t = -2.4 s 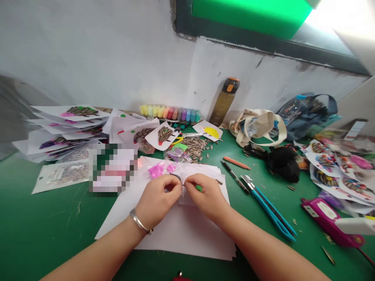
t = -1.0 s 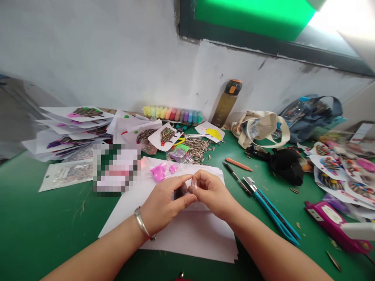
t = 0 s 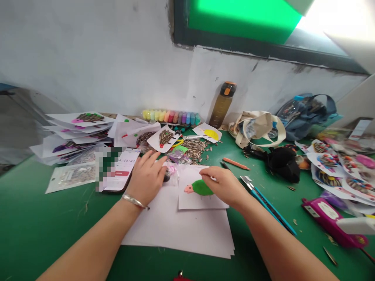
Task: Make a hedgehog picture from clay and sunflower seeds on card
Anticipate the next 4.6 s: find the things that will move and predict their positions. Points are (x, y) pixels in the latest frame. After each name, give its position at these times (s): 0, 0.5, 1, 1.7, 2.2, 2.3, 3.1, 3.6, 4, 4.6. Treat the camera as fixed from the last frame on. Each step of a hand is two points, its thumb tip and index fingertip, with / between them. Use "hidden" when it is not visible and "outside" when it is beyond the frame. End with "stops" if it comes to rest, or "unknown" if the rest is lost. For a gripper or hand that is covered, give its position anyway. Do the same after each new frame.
small plastic bag of brown clay: (146, 147) (149, 148) (159, 143) (193, 171) (190, 179) (190, 175) (189, 162) (188, 168) stops
left hand: (164, 166)/(167, 157) (145, 150)/(143, 146) (149, 142)/(150, 130) (197, 182)/(195, 172) (195, 185)/(194, 187) (198, 177)/(197, 177) (196, 168)/(193, 172) (197, 173)/(196, 175) stops
right hand: (204, 176)/(197, 179) (204, 178)/(198, 183) (204, 175)/(198, 177) (196, 174)/(193, 172) (193, 182)/(196, 185) (197, 177)/(200, 182) (216, 174)/(212, 175) (217, 175)/(208, 174) (206, 194)/(194, 191) (211, 196)/(198, 192)

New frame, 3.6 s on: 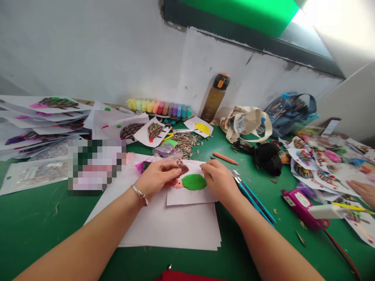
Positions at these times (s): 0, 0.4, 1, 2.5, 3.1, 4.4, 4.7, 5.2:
small plastic bag of brown clay: (176, 165) (175, 165) (176, 166) (170, 176) (176, 178) (184, 183) stops
left hand: (187, 169)/(185, 171) (186, 170)/(185, 170) (186, 169)/(184, 171) (186, 182)/(186, 183) (186, 183)/(186, 189) (191, 182)/(184, 196) (188, 182)/(189, 187) (189, 183)/(188, 187)
right hand: (207, 171)/(198, 169) (195, 189)/(183, 187) (200, 192)/(187, 188) (182, 178)/(180, 183) (180, 181)/(184, 184) (184, 181)/(191, 184) (183, 183)/(188, 187) (184, 184)/(189, 188)

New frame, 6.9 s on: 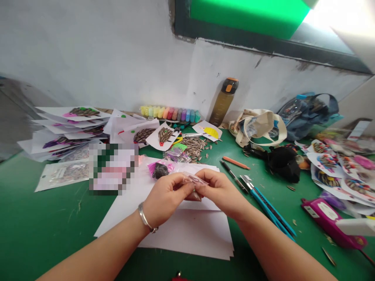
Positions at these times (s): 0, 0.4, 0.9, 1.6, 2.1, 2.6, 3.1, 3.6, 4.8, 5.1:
small plastic bag of brown clay: (193, 187) (193, 185) (191, 192) (191, 200) (189, 201) (189, 201) (188, 199) (182, 190) (157, 168) (157, 168)
small piece of brown clay: hidden hidden hidden hidden hidden hidden hidden (208, 163) (192, 181) (192, 181)
left hand: (199, 184)/(197, 190) (197, 183)/(197, 184) (199, 182)/(197, 183) (198, 194)/(194, 198) (198, 193)/(193, 199) (197, 191)/(193, 198) (196, 191)/(194, 196) (189, 179)/(187, 184) (194, 183)/(194, 190) (195, 181)/(191, 194)
right hand: (192, 184)/(195, 187) (194, 183)/(193, 181) (198, 182)/(197, 189) (203, 187)/(202, 196) (199, 192)/(201, 183) (197, 190)/(195, 187) (199, 188)/(200, 191) (210, 165)/(209, 160) (194, 183)/(192, 183) (193, 185)/(189, 191)

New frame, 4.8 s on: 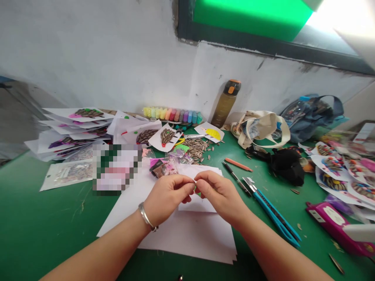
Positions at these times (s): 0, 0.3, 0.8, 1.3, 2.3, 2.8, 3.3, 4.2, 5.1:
small piece of brown clay: (195, 182) (195, 182) (194, 185) (194, 185) (194, 184) (194, 182) (194, 183) (194, 185) (197, 174)
left hand: (197, 185)/(197, 192) (198, 183)/(194, 196) (199, 181)/(195, 198) (199, 183)/(195, 191) (197, 181)/(192, 193) (198, 183)/(196, 188) (196, 175)/(195, 190) (198, 188)/(196, 192) (191, 177)/(190, 175)
right hand: (197, 184)/(194, 185) (195, 187)/(191, 192) (197, 188)/(196, 196) (199, 186)/(193, 187) (196, 188)/(192, 185) (198, 184)/(193, 184) (199, 183)/(196, 188) (199, 187)/(192, 190) (208, 170)/(204, 172)

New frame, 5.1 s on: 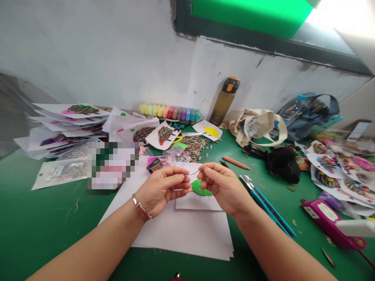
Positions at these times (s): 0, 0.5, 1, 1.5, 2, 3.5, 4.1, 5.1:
small piece of brown clay: (195, 173) (194, 184) (194, 179) (195, 181) (197, 180) (213, 193) (208, 196) (210, 197)
left hand: (188, 176)/(188, 173) (199, 189)/(197, 185) (194, 179)/(185, 185) (191, 179)/(185, 180) (192, 174)/(188, 185) (198, 188)/(193, 194) (198, 191)/(193, 197) (197, 191)/(193, 197)
right hand: (206, 168)/(201, 170) (196, 183)/(192, 185) (200, 175)/(198, 178) (199, 178)/(200, 178) (199, 176)/(200, 182) (216, 195)/(212, 196) (212, 198)/(207, 200) (215, 204)/(212, 201)

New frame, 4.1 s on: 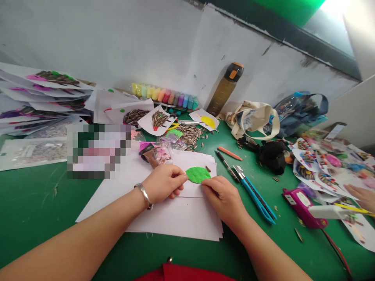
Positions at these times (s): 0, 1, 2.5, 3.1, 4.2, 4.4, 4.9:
right hand: (205, 186)/(200, 188) (208, 191)/(205, 189) (211, 181)/(208, 184) (215, 186)/(202, 182) (215, 189)/(201, 186) stops

